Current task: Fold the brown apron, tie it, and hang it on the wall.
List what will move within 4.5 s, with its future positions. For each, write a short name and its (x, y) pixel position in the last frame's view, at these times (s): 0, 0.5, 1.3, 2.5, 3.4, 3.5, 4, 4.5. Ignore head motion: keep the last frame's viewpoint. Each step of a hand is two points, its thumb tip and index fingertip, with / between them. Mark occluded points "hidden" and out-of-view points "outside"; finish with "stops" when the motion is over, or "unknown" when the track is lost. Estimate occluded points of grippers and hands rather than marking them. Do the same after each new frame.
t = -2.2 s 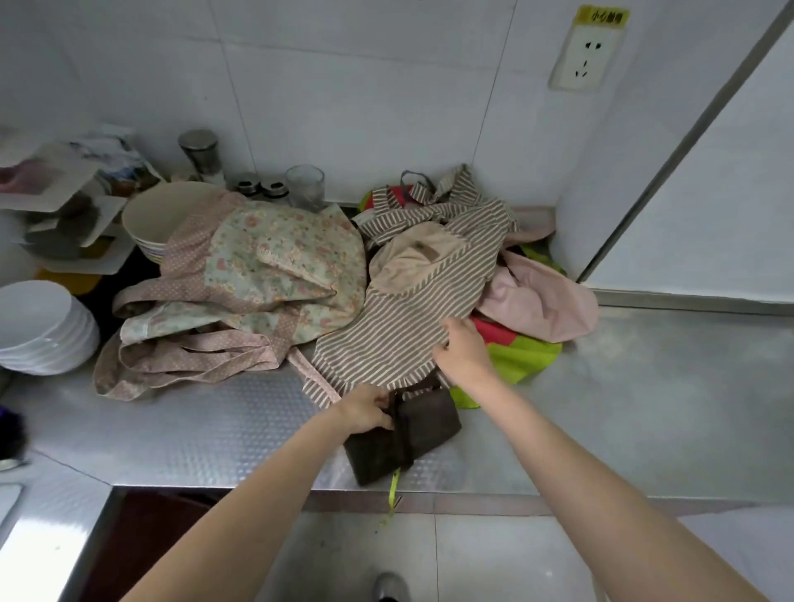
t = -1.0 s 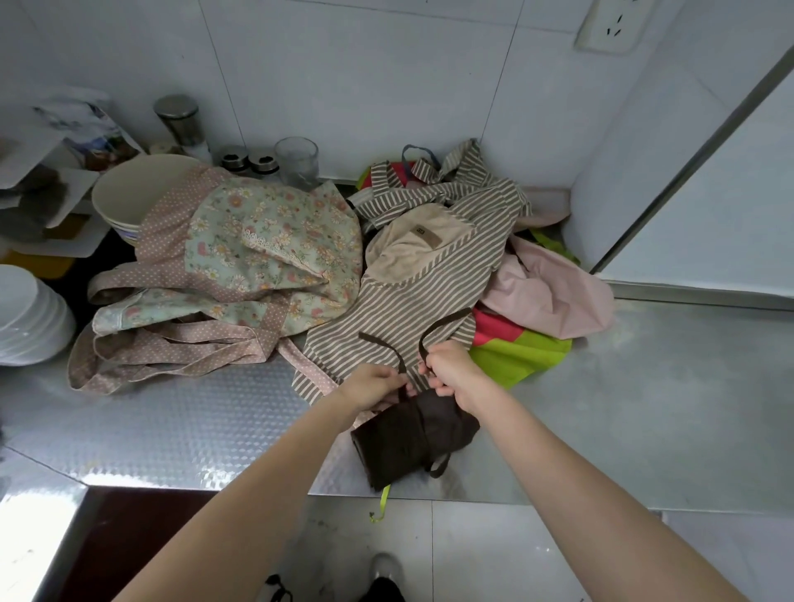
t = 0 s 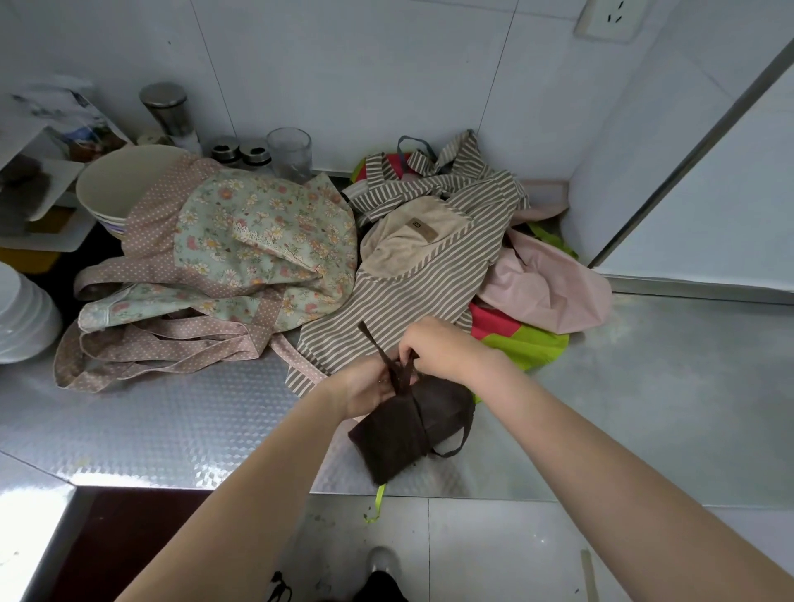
dark brown apron: (412, 427) (401, 427) (401, 422) (402, 413) (393, 409) (402, 408) (400, 405) (401, 412)
left hand: (405, 349)/(418, 363) (385, 353)/(393, 358) (409, 316)/(413, 329) (378, 331)/(380, 331) (379, 331)/(384, 346) (381, 325)/(391, 337) (371, 331)/(383, 342) (395, 312)/(414, 312)
right hand: (417, 354)/(402, 359) (382, 368)/(375, 371) (426, 347)/(420, 350) (403, 353)/(399, 353) (395, 359)/(388, 346) (404, 331)/(394, 327) (398, 333)/(389, 335) (405, 346)/(403, 352)

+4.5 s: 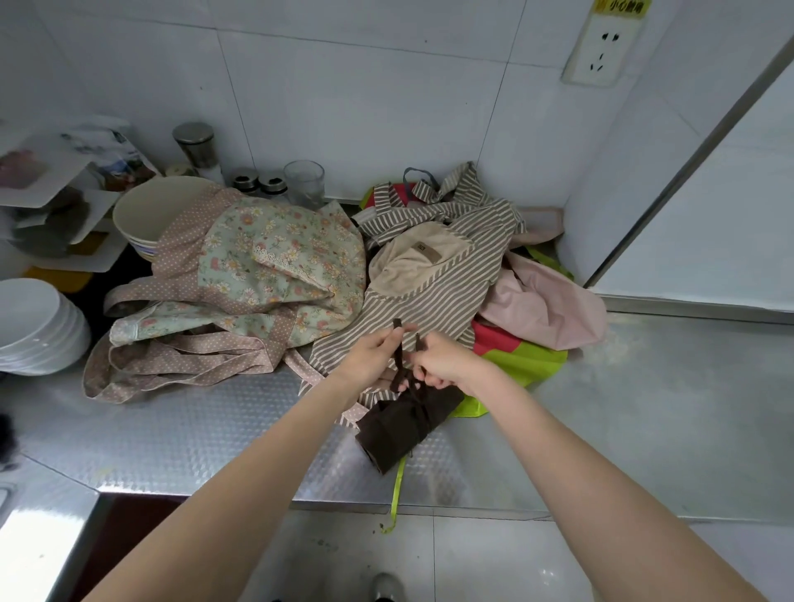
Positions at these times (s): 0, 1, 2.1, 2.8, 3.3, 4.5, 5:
dark brown apron: (408, 421) (410, 414) (398, 426) (453, 428) (536, 421) hidden outside
left hand: (402, 326)/(420, 327) (411, 352)/(415, 360) (412, 343)/(412, 335) (422, 401)/(431, 389) (486, 379)/(514, 387) outside outside
right hand: (412, 358)/(410, 364) (425, 334)/(421, 318) (403, 375)/(416, 361) (449, 355)/(450, 322) (527, 298)/(528, 307) unknown

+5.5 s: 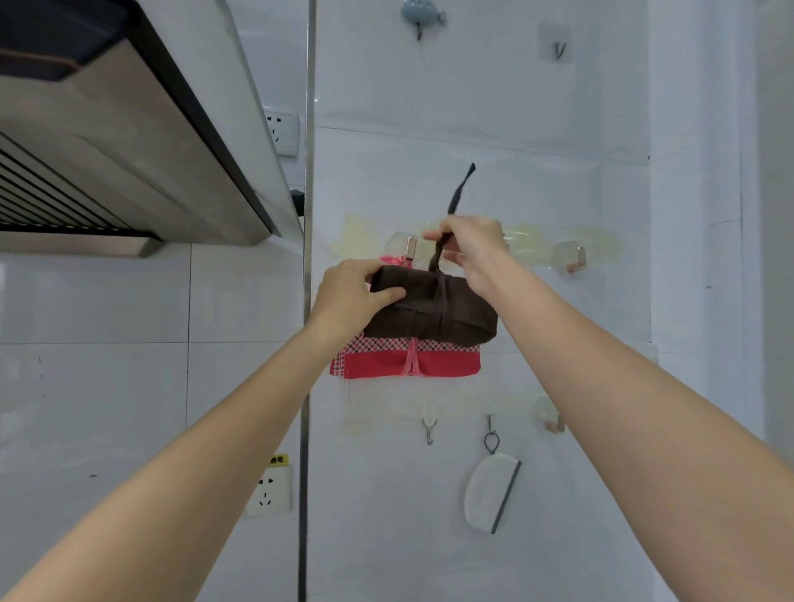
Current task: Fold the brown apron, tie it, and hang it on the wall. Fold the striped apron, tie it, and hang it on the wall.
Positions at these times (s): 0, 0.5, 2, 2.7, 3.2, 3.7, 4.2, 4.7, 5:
dark brown apron: (432, 305) (405, 310) (416, 328) stops
left hand: (402, 284)/(395, 268) (373, 291)/(364, 277) outside/(48, 572) outside outside outside outside outside outside
right hand: (446, 233)/(438, 227) (400, 249)/(405, 237) outside/(130, 558) outside outside outside outside outside outside

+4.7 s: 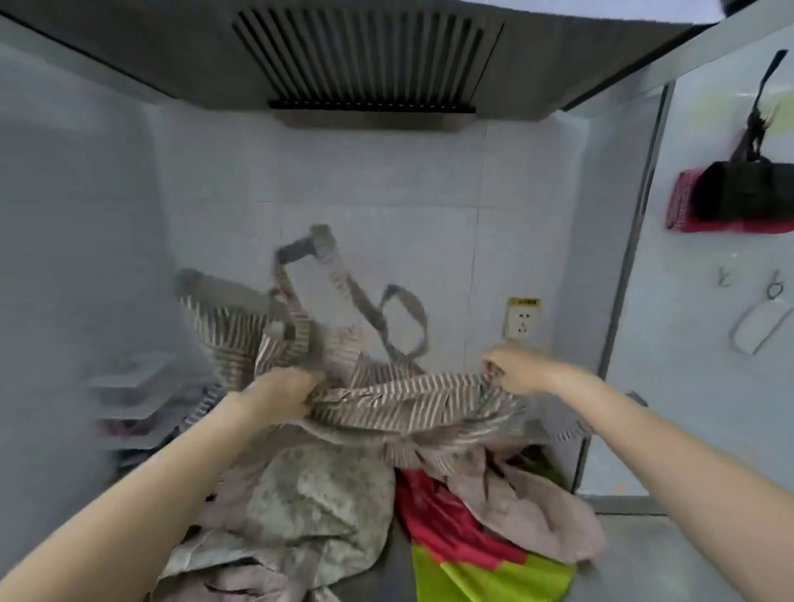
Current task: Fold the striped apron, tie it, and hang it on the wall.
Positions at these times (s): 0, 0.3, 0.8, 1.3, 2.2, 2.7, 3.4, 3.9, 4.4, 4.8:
brown and white striped apron: (391, 395) (437, 465) (481, 393) (474, 437) (417, 439) (564, 309) (472, 540) (467, 558) (461, 556) (450, 559)
left hand: (305, 402)/(318, 383) (349, 414)/(338, 404) (488, 469)/(460, 419) (428, 385)/(430, 401) (334, 287)/(335, 288) (426, 198)/(422, 196) outside/(369, 580) outside outside outside
right hand: (501, 379)/(493, 383) (484, 297)/(475, 289) (488, 190)/(468, 185) (550, 206)/(544, 201) (512, 307)/(520, 318) (587, 217)/(590, 229) outside/(347, 595) outside (494, 535)/(492, 534) (315, 474)/(281, 466)

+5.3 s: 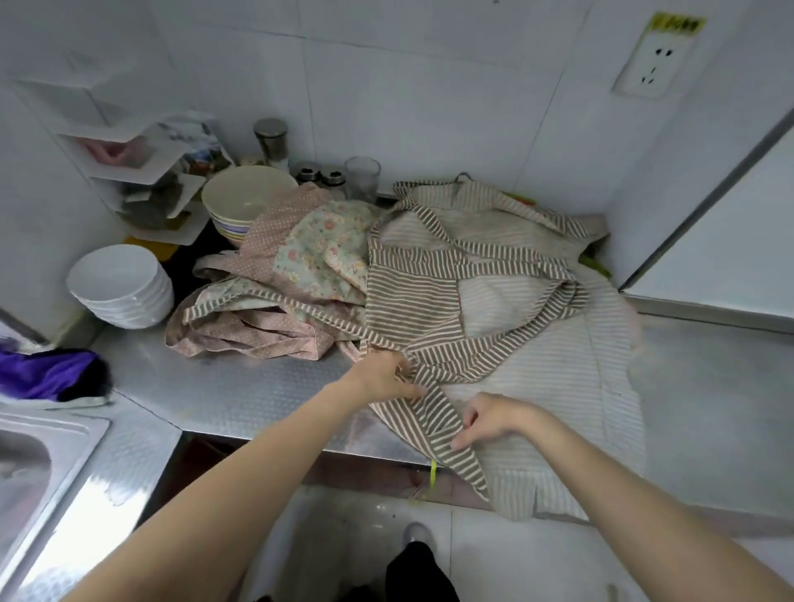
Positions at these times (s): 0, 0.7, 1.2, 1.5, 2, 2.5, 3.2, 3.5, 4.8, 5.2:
brown and white striped apron: (496, 329) (489, 304) (488, 292) (488, 301) (493, 326) (493, 326) (490, 324) (488, 324) (493, 326) (483, 331)
left hand: (425, 389)/(407, 365) (385, 287)/(374, 294) (388, 301)/(386, 308) (384, 350)/(385, 353) (382, 347)/(383, 351) (359, 341)/(343, 343) (373, 356)/(375, 353) (368, 357)/(359, 370) (431, 264)/(434, 257) (392, 249)/(415, 216)
right hand: (450, 448)/(465, 439) (523, 391)/(521, 383) (516, 313)/(520, 308) (503, 337)/(507, 334) (508, 343)/(519, 356) (422, 356)/(404, 321) (399, 338)/(402, 346) (415, 361)/(406, 343) (502, 255)/(512, 220) (501, 228)/(505, 216)

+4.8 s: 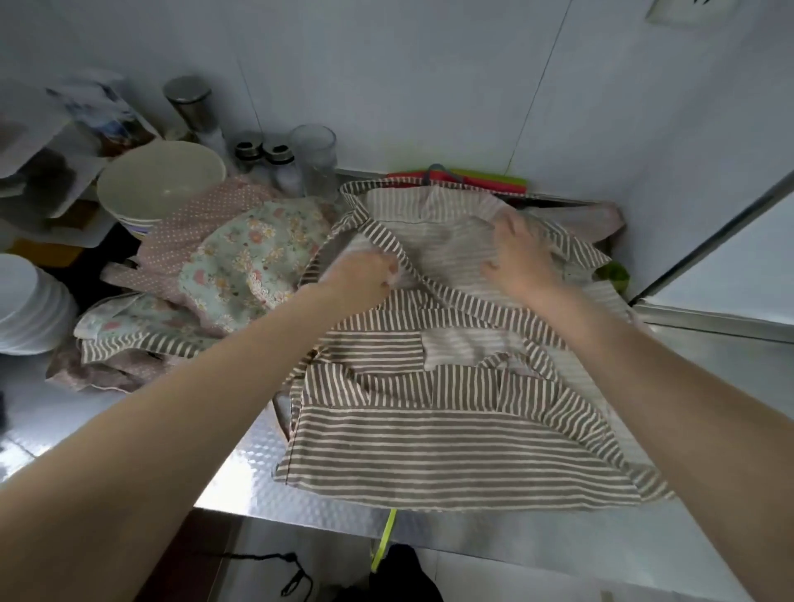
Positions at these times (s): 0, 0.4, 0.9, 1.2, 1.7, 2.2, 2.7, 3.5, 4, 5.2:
brown and white striped apron: (465, 354) (456, 354) (466, 390) (458, 405) (464, 407) (463, 404) (469, 393) (460, 394) (458, 385) (454, 410)
left hand: (385, 275)/(393, 262) (342, 250)/(372, 205) (313, 299)/(323, 248) (363, 375)/(386, 322) (347, 328)/(363, 309) (370, 359)/(367, 363) (158, 353)/(160, 367) (311, 288)/(308, 291) (302, 353)/(287, 362) (300, 406)/(297, 381)
right hand: (480, 260)/(497, 211) (484, 221)/(491, 203) (512, 324)/(503, 311) (526, 413)/(495, 386) (498, 410)/(497, 395) (377, 394)/(386, 342) (386, 403)/(384, 358) (407, 292)/(413, 282) (348, 379)/(345, 333) (369, 419)/(357, 424)

